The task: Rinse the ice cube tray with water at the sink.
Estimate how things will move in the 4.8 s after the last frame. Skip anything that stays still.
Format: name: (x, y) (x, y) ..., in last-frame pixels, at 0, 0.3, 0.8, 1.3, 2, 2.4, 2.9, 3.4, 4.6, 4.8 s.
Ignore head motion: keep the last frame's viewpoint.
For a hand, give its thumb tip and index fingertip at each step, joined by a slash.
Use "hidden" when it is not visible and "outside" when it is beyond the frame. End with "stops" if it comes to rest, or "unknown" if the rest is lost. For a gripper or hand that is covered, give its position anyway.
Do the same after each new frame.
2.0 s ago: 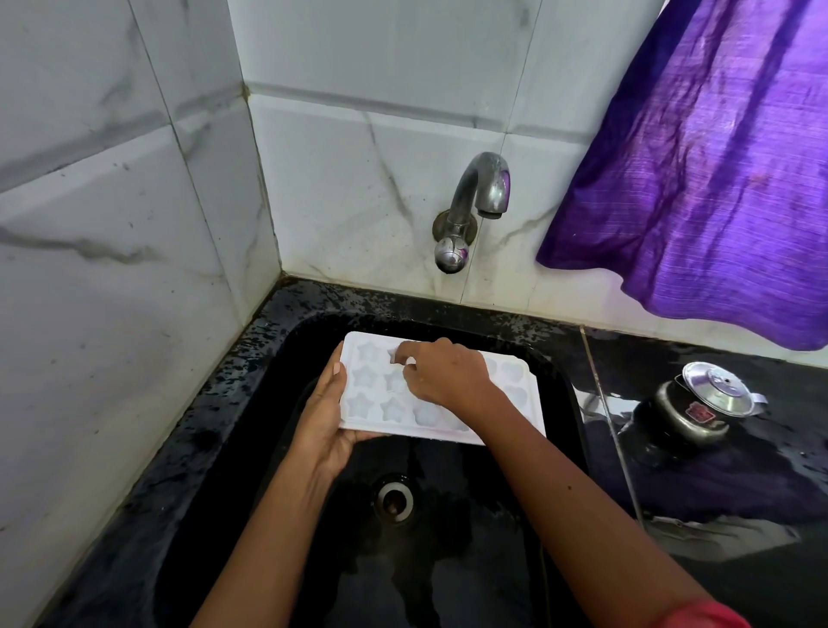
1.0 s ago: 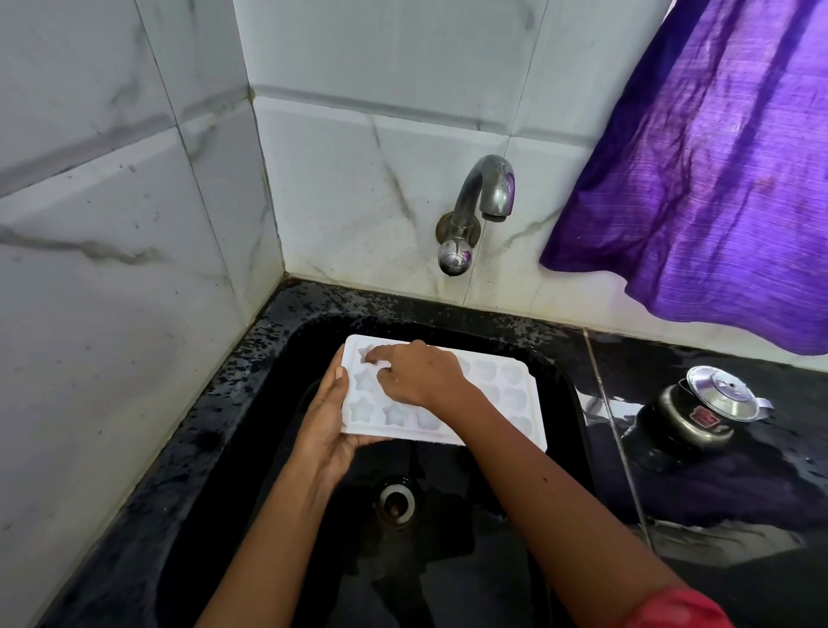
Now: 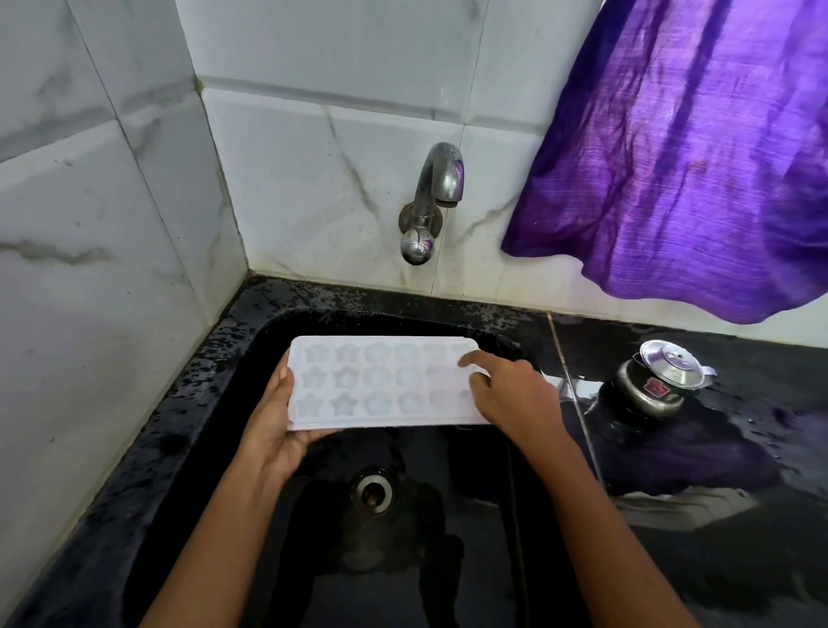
right hand: (477, 371)/(456, 358) (479, 379)/(456, 369) (481, 369)/(464, 368) (473, 380)/(455, 371) (456, 372)/(433, 366) (452, 374)/(433, 372) (444, 365)/(428, 357) (427, 383)/(401, 372) (401, 380)/(372, 374) (405, 379)/(374, 374)

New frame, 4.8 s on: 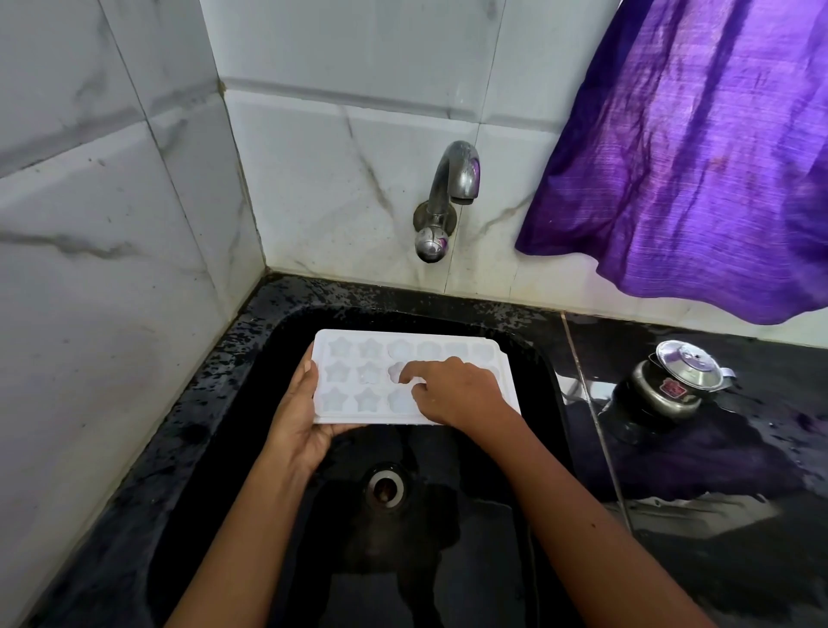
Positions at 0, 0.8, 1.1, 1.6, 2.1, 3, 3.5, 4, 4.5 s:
white ice cube tray: (414, 377) (420, 380) (420, 380) (420, 382) (422, 381) (414, 379) (401, 386) (391, 385) (390, 384)
left hand: (318, 354)/(331, 338) (321, 357)/(335, 342) (319, 359)/(333, 342) (321, 361)/(334, 342) (323, 362)/(338, 345) (313, 360)/(329, 344) (304, 366)/(318, 348) (296, 365)/(310, 348) (294, 365)/(308, 345)
right hand: (419, 375)/(389, 369) (392, 370)/(371, 363) (387, 376)/(361, 370) (382, 374)/(363, 368) (357, 372)/(339, 361) (355, 376)/(332, 363) (492, 408)/(470, 387) (485, 407)/(465, 394) (479, 408)/(457, 388)

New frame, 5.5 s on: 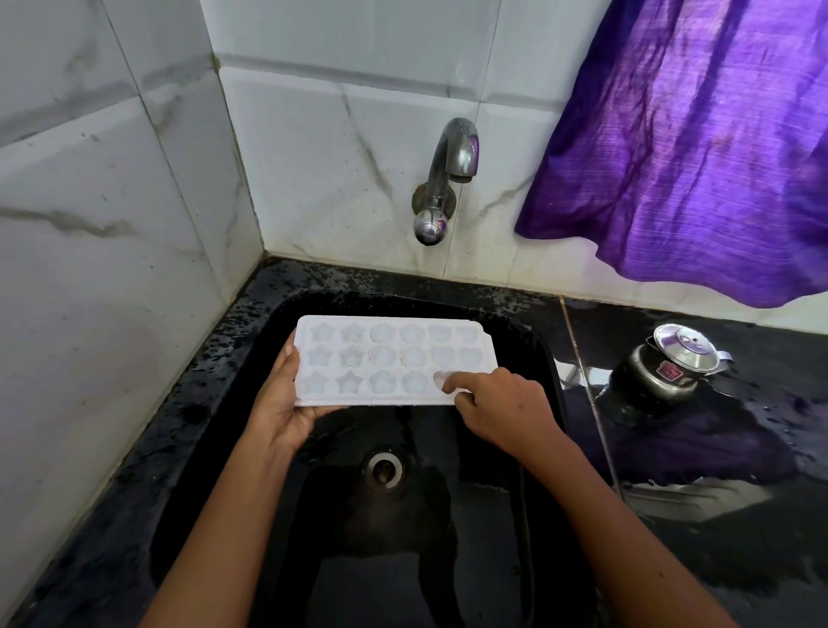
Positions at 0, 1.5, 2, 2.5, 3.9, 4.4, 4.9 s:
white ice cube tray: (396, 361) (403, 356) (406, 356) (404, 355) (412, 359) stops
left hand: (301, 338)/(316, 324) (302, 334)/(319, 318) (305, 335)/(321, 318) (305, 333)/(321, 316) (311, 339)/(326, 323) (313, 342)/(327, 325) (319, 344)/(334, 326)
right hand: (458, 379)/(438, 373) (426, 377)/(405, 362) (412, 370)/(393, 357) (403, 380)/(378, 367) (369, 387)/(351, 362) (369, 380)/(359, 359) (341, 397)/(320, 373)

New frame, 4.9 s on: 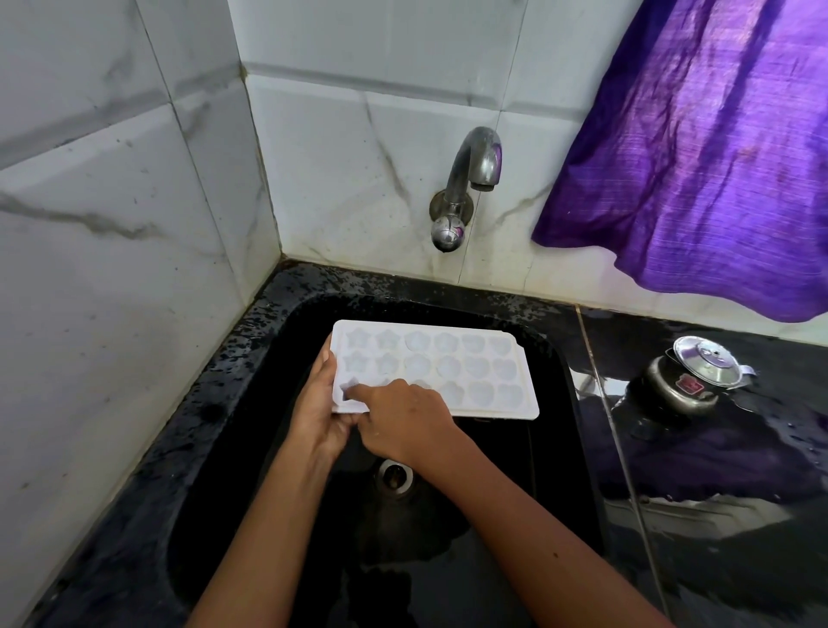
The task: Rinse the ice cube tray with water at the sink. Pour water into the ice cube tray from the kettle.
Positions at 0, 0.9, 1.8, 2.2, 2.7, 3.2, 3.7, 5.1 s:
white ice cube tray: (432, 370) (426, 371) (424, 366) (429, 360) (485, 375) (612, 441) (695, 476) (702, 485)
left hand: (337, 348)/(351, 330) (331, 348)/(348, 339) (333, 351)/(337, 339) (339, 358)/(344, 352) (384, 368)/(391, 352) (511, 413)/(504, 393) (594, 442)/(592, 429) (706, 389)/(667, 356)
right hand: (358, 402)/(337, 378) (451, 350)/(448, 331) (514, 390)/(509, 375) (524, 384)/(517, 367) (573, 392)/(572, 361) (705, 452)/(691, 424) (792, 488)/(761, 477) (742, 369)/(726, 361)

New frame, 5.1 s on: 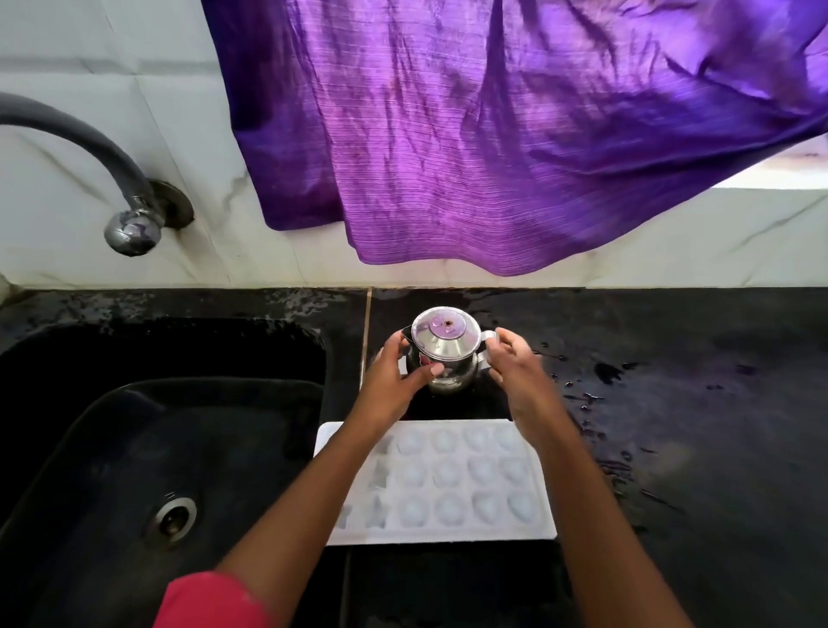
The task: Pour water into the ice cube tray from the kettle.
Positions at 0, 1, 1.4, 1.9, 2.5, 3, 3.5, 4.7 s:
small lidded steel kettle: (446, 350) (487, 392) (544, 436) (576, 446) (582, 457) (589, 460) (592, 460) (576, 454)
left hand: (444, 365)/(419, 332) (475, 386)/(463, 349) (418, 478)/(369, 396) (381, 563)/(315, 429) (376, 526)/(314, 434) (387, 537)/(315, 434) (375, 523)/(315, 434) (384, 542)/(315, 432)
right hand: (484, 334)/(486, 327) (559, 363)/(542, 369) (595, 393)/(606, 402) (615, 399)/(639, 415) (613, 403)/(638, 417) (619, 404)/(645, 419) (621, 403)/(649, 421) (619, 397)/(636, 419)

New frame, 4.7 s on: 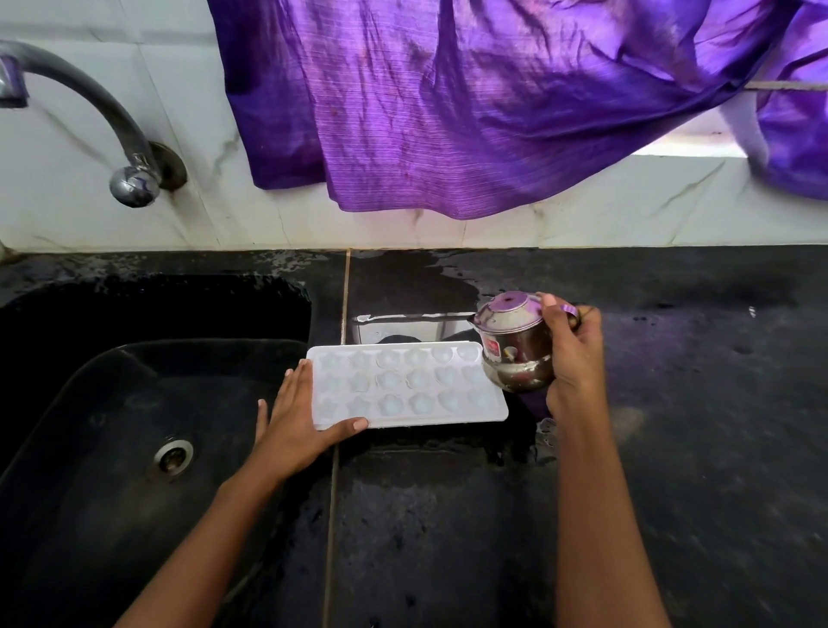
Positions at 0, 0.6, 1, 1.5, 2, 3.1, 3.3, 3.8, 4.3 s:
small lidded steel kettle: (516, 342) (499, 342) (503, 341) (504, 338) (504, 340) (478, 342) stops
right hand: (546, 294)/(558, 308) (522, 288)/(537, 306) (522, 285)/(537, 302) (523, 280)/(537, 295) (524, 283)/(539, 299) (492, 285)/(511, 304) stops

